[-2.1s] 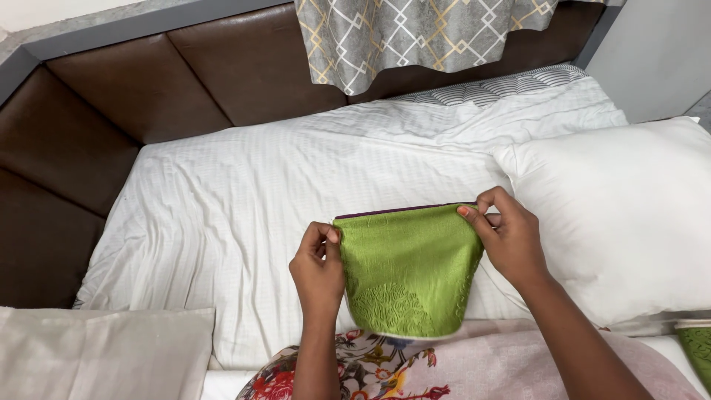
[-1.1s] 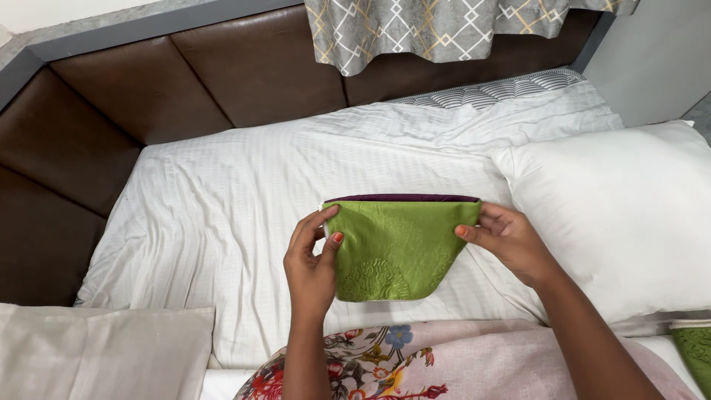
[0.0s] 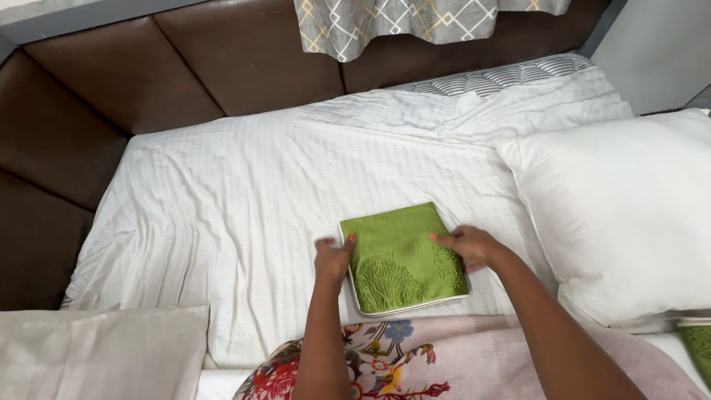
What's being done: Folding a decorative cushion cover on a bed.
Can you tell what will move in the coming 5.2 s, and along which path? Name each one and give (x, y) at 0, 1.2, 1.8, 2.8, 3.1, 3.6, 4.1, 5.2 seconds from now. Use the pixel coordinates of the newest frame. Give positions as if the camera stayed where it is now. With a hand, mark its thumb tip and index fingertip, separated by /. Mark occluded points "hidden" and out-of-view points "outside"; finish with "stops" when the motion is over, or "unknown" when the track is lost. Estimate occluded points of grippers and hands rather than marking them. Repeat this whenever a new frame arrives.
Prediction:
left hand: (352, 239)/(331, 242) (358, 281)/(335, 249) (441, 328)/(418, 287) (411, 318)/(381, 285) (412, 332)/(390, 302) (414, 320)/(398, 303) (377, 270)/(370, 253) (358, 223)/(337, 202)
right hand: (430, 236)/(449, 241) (446, 262)/(455, 262) (420, 227)/(405, 267) (380, 203)/(363, 254) (355, 225)/(344, 271) (358, 179)/(337, 218) (383, 231)/(389, 202) (412, 225)/(427, 195)

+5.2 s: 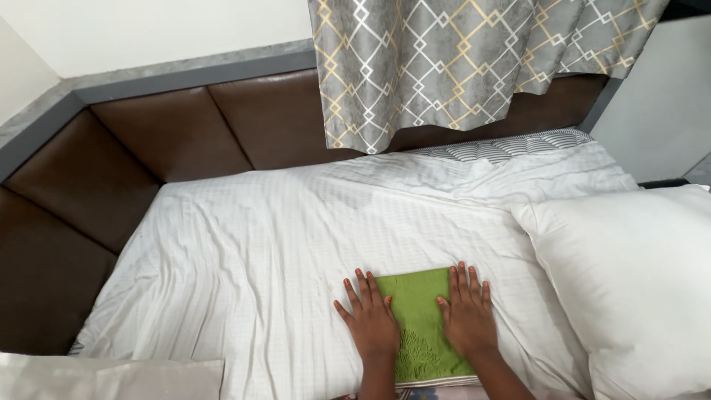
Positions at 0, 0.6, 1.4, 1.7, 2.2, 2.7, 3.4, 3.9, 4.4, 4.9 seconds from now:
left hand: (387, 294)/(367, 271) (409, 309)/(390, 284) (436, 340)/(421, 311) (396, 336)/(378, 306) (383, 344)/(364, 356) (376, 339)/(365, 340) (378, 350)/(350, 343) (375, 332)/(366, 340) (381, 334)/(376, 325) (379, 335)/(376, 321)
right hand: (441, 298)/(456, 267) (426, 316)/(436, 284) (433, 335)/(446, 299) (448, 327)/(470, 296) (457, 350)/(481, 325) (460, 347)/(480, 335) (456, 353)/(475, 335) (464, 326)/(466, 324) (464, 329)/(465, 316) (466, 328)/(466, 315)

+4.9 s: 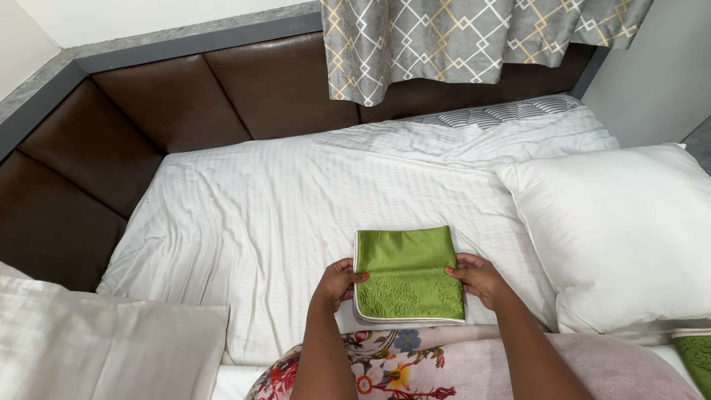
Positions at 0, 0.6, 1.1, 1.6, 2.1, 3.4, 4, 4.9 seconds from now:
green and purple cushion cover: (408, 274) (408, 292) (408, 281) (409, 278) (406, 278) (414, 288) (406, 289) (397, 290)
left hand: (367, 276)/(365, 266) (358, 282)/(362, 275) (346, 256)/(356, 256) (371, 277)/(357, 283) (365, 288)/(353, 282) (339, 281)/(377, 258) (409, 276)/(394, 259) (343, 268)/(334, 265)
right hand: (447, 270)/(448, 260) (453, 276)/(452, 276) (458, 264)/(456, 265) (446, 282)/(461, 278) (446, 290)/(458, 279) (502, 275)/(450, 263) (409, 286)/(414, 257) (432, 274)/(459, 258)

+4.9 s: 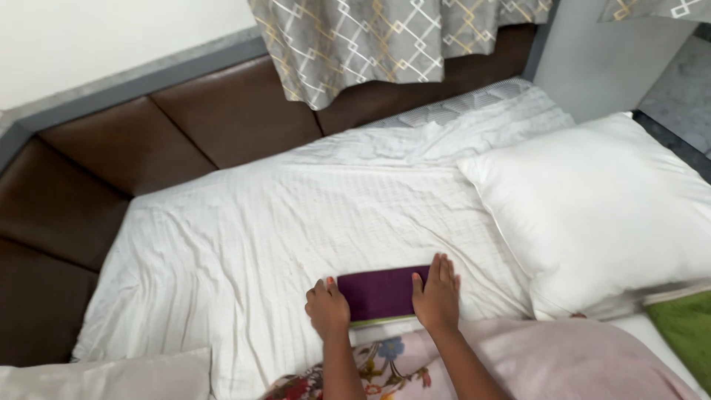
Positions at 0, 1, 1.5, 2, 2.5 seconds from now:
green and purple cushion cover: (384, 294) (384, 295) (434, 257) (709, 291) outside
left hand: (330, 281)/(321, 278) (350, 279)/(331, 296) (373, 231)/(367, 249) (669, 207)/(618, 210) outside
right hand: (416, 273)/(440, 253) (411, 291)/(437, 286) (482, 260)/(498, 245) outside outside

